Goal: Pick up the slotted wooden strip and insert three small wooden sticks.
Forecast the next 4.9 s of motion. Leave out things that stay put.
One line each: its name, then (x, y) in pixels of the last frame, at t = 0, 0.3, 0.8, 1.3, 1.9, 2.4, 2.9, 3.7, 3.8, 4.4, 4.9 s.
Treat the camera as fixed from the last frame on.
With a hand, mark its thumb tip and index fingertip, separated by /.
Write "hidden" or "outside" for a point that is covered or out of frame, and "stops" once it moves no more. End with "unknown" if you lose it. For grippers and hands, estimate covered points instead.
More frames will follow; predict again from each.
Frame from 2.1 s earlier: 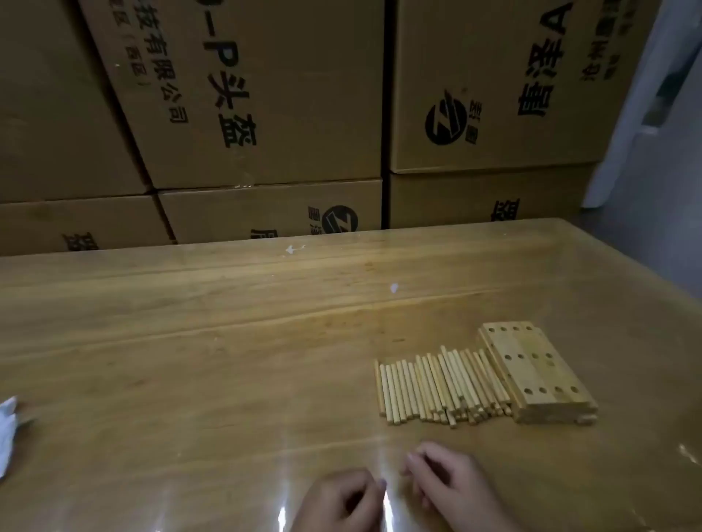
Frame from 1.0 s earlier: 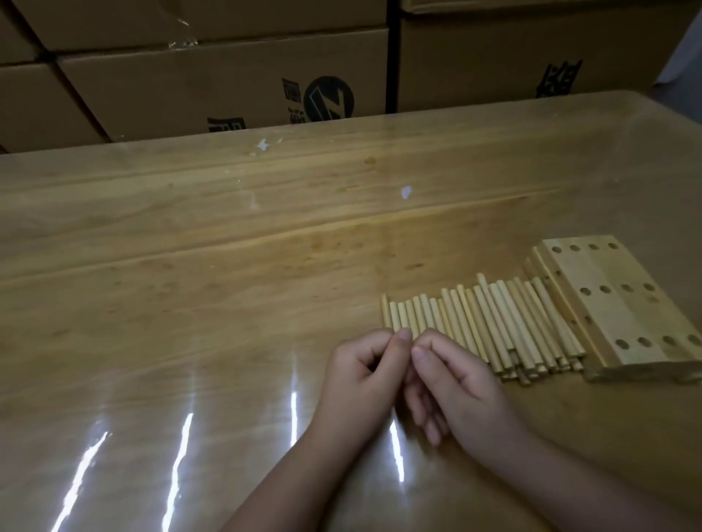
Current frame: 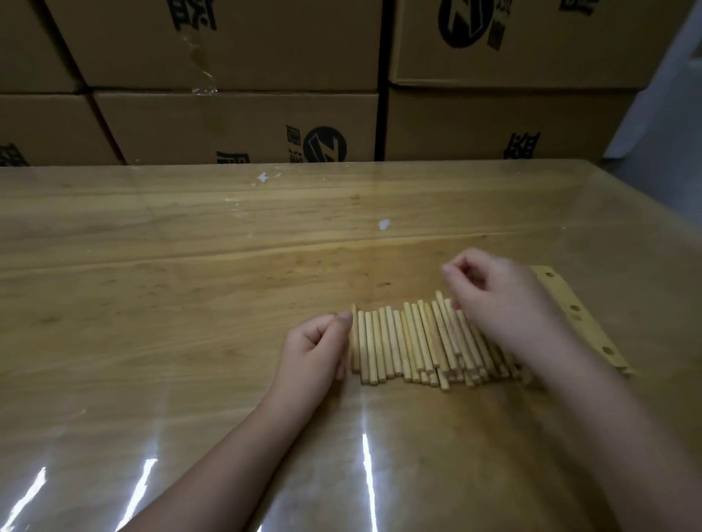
wooden strip with holes: (511, 294) (511, 294) (491, 281) (502, 285) (340, 292) (315, 294) (316, 299) (329, 304) (330, 303) (325, 299) (325, 299)
small wooden stick: hidden hidden hidden hidden hidden hidden hidden hidden hidden (411, 267) (387, 273)
left hand: (345, 313)/(341, 367) (349, 313)/(343, 365) (347, 313)/(338, 362) (347, 311)/(341, 362) (376, 324)/(355, 296) (318, 287)/(349, 296) (308, 289)/(340, 293) (325, 294)/(352, 306) (326, 295)/(353, 306) (326, 293)/(335, 272) (326, 292)/(340, 272)
right hand: (441, 266)/(437, 281) (503, 292)/(518, 277) (515, 304)/(518, 281) (516, 290)/(524, 284) (356, 291)/(375, 262) (346, 323)/(332, 311) (364, 328)/(359, 297) (461, 309)/(455, 300) (458, 305)/(457, 298) (427, 272)/(431, 257) (401, 291)/(403, 277)

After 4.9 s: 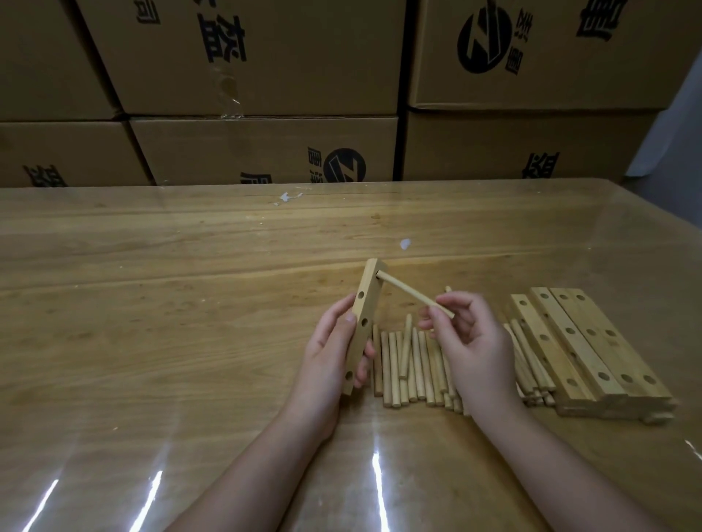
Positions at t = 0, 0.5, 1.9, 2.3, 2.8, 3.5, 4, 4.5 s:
wooden strip with holes: (361, 322) (350, 316) (351, 321) (352, 319) (368, 328) (368, 329) (364, 326) (330, 309)
small wooden stick: (416, 294) (414, 295) (420, 300) (421, 299) (431, 313) (431, 313) (430, 312) (357, 250)
left hand: (354, 313)/(368, 293) (348, 313)/(360, 294) (350, 319)/(361, 298) (353, 320)/(364, 298) (377, 334)/(384, 299) (374, 338)/(381, 302) (374, 332)/(378, 299) (317, 301)/(333, 294)
right hand: (430, 313)/(432, 299) (433, 315)/(423, 290) (441, 313)/(430, 296) (439, 314)/(429, 298) (428, 316)/(425, 319) (433, 312)/(427, 338) (421, 315)/(416, 318) (410, 339)/(399, 325)

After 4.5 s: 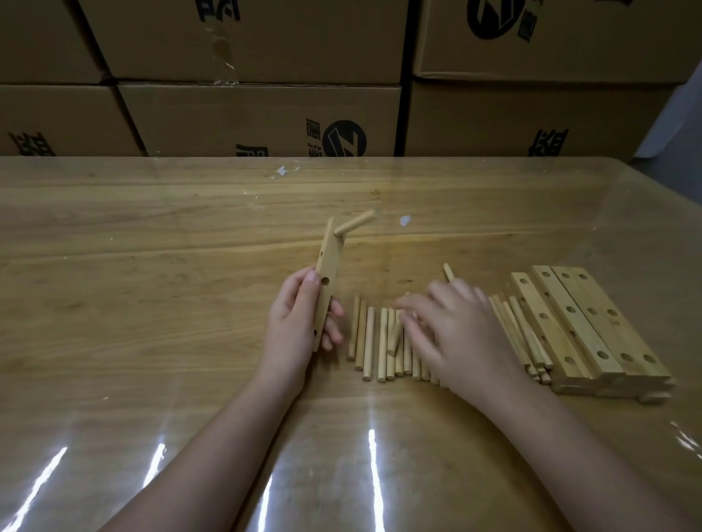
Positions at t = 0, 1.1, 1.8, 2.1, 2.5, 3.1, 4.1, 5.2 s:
wooden strip with holes: (325, 283) (336, 279) (357, 296) (359, 298) (360, 298) (345, 286) (349, 285) (364, 305)
small wooden stick: (354, 223) (378, 211) (410, 233) (412, 236) (413, 236) (394, 224) (399, 225) (431, 257)
small wooden stick: (396, 330) (404, 293) (409, 293) (411, 294) (412, 298) (397, 281) (402, 279) (419, 304)
left hand: (312, 274)/(328, 268) (338, 287)/(353, 274) (362, 311)/(370, 292) (363, 315)/(369, 295) (367, 319)/(368, 295) (348, 300)/(359, 284) (352, 299)/(362, 278) (358, 308)/(374, 282)
right hand: (407, 315)/(396, 300) (406, 303)/(402, 302) (416, 295)/(402, 275) (417, 295)/(401, 279) (415, 297)/(401, 283) (435, 283)/(428, 270) (456, 271)/(439, 255) (472, 265)/(461, 243)

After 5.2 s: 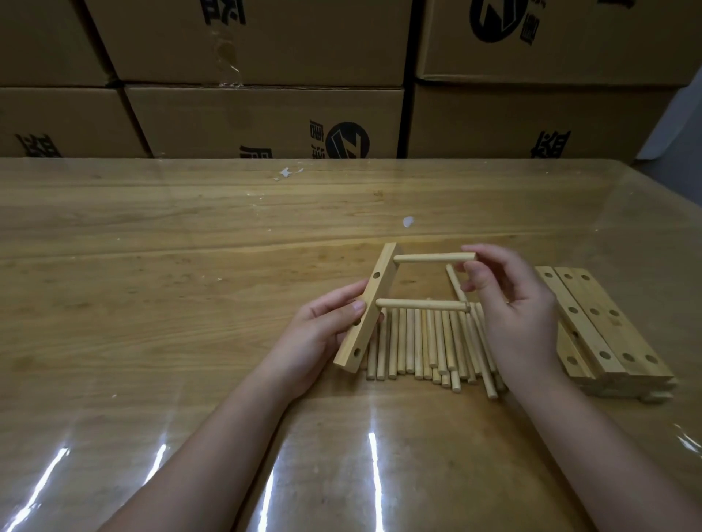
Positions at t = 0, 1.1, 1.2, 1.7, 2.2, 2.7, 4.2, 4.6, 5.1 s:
wooden strip with holes: (369, 305) (350, 285) (345, 284) (333, 273) (331, 273) (339, 278) stops
small wooden stick: (434, 258) (361, 211) (350, 209) (319, 199) (327, 196) (351, 205) stops
small wooden stick: (422, 304) (380, 254) (373, 249) (354, 235) (364, 241) (382, 257) (381, 250) (380, 253) (384, 256)
small wooden stick: (458, 291) (455, 279) (446, 272) (408, 293) (406, 296) (409, 301) stops
left hand: (363, 307)/(378, 282) (347, 294)/(358, 275) (343, 291)/(357, 278) (335, 285)/(345, 268) (335, 285)/(338, 263) (342, 293)/(340, 266) (347, 292)/(351, 271) (344, 293)/(348, 270) (345, 293)/(347, 267)
right hand: (475, 266)/(465, 244) (455, 287)/(451, 269) (451, 279)/(443, 265) (444, 277)/(424, 279) (437, 286)/(423, 283) (430, 293)/(417, 289) (429, 292)/(418, 285) (427, 293)/(419, 291) (430, 293)/(423, 295)

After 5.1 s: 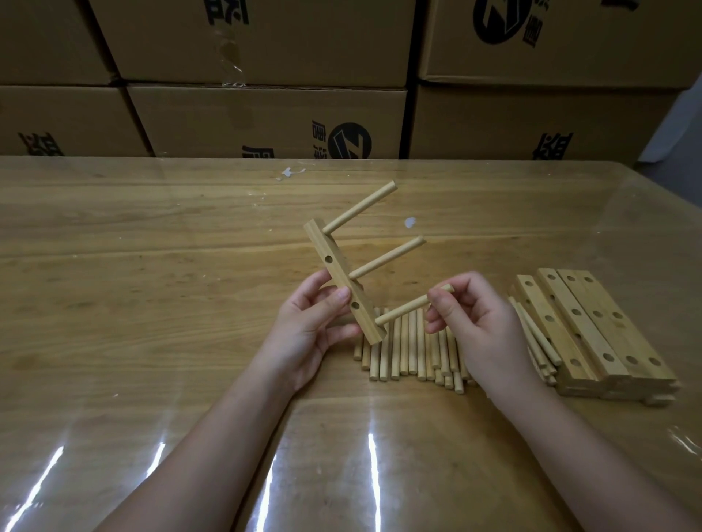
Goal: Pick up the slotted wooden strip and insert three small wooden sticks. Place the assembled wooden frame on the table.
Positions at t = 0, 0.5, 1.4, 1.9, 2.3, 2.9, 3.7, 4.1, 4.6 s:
wooden strip with holes: (343, 281) (356, 287) (368, 296) (353, 286) (350, 286) (377, 283) (369, 268) (361, 251) hidden
small wooden stick: (360, 207) (384, 215) (408, 230) (350, 209) (302, 221) (321, 235) (320, 225) (324, 218) hidden
small wooden stick: (387, 257) (400, 262) (420, 286) (381, 250) (349, 240) (377, 238) (371, 226) (363, 219) hidden
small wooden stick: (415, 304) (421, 316) (427, 337) (406, 295) (405, 264) (438, 242) (417, 225) (400, 220) hidden
left hand: (348, 294)/(350, 268) (360, 298)/(371, 278) (367, 305)/(381, 288) (351, 293)/(366, 281) (351, 294)/(361, 276) (325, 286)/(320, 261) (318, 269)/(317, 253) (323, 248)/(317, 236) unknown
right hand: (435, 294)/(427, 296) (482, 262)/(453, 243) (480, 262)/(461, 245) (445, 281)/(429, 266) (390, 331)/(387, 290) (432, 289)/(434, 274) (438, 291)/(434, 267) (340, 388)/(326, 382) unknown

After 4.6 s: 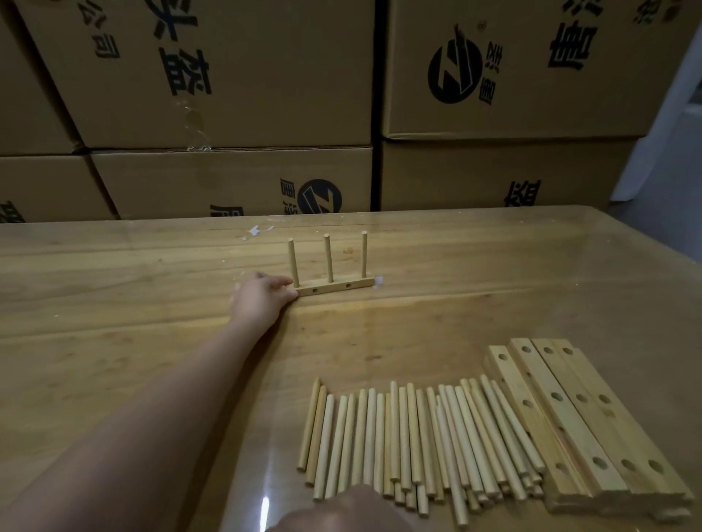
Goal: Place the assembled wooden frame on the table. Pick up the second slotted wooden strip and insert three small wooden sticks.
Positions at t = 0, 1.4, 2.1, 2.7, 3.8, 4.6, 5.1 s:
wooden strip with holes: (558, 403) (558, 403) (558, 403) (558, 403) (455, 414) (261, 388) (252, 381)

